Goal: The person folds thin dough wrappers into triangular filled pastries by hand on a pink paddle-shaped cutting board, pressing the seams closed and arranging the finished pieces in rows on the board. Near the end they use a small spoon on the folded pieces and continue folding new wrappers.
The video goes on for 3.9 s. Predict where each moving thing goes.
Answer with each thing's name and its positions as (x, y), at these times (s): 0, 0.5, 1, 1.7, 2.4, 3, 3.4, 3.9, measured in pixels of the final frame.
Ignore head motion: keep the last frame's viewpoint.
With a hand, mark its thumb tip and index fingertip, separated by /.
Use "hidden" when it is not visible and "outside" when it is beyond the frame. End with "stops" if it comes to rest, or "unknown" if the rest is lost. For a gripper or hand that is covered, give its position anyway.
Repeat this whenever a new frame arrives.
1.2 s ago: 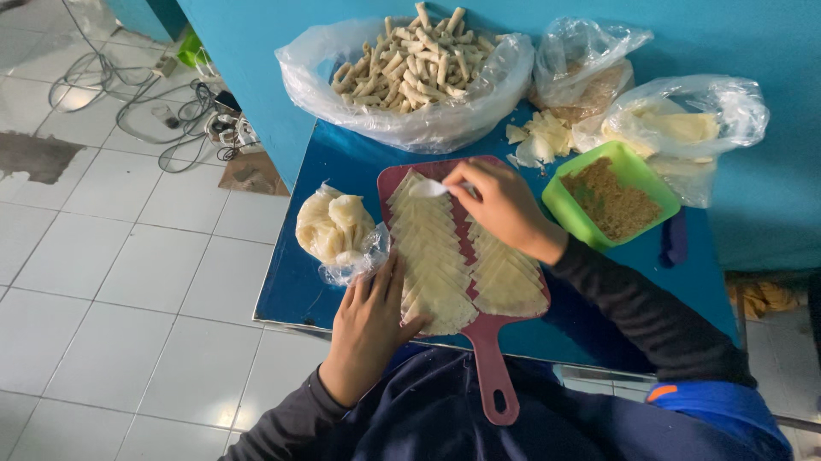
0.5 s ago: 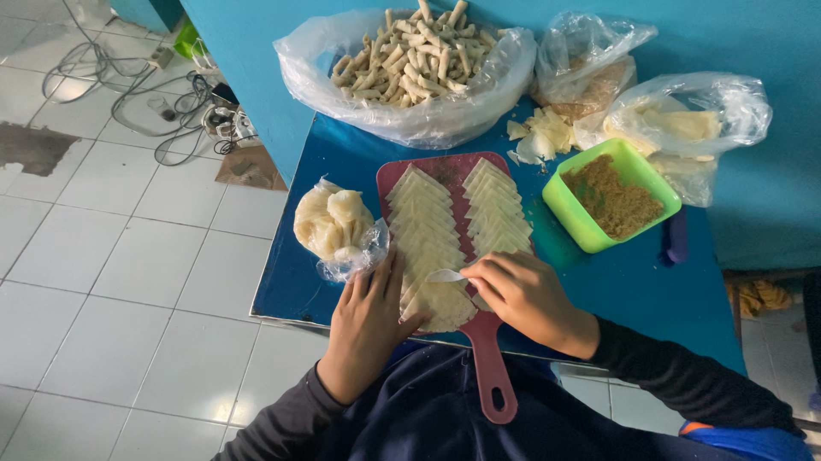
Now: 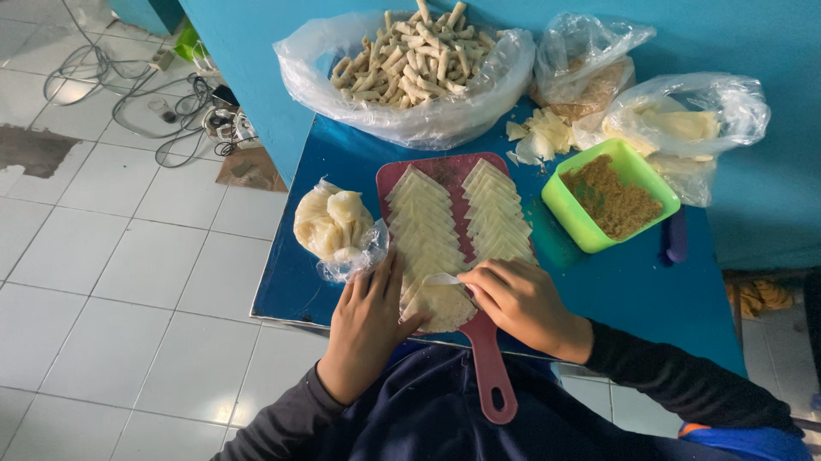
small white plastic spoon: (445, 279) (441, 273) (439, 230) (438, 209) (433, 229) (430, 183) (430, 188) (424, 173)
right hand: (470, 284)/(462, 275) (468, 286)/(455, 272) (464, 242)/(459, 233) (459, 213)/(458, 207) (461, 239)/(445, 227) (460, 195)/(445, 184) (459, 198)/(448, 188) (451, 186)/(438, 174)

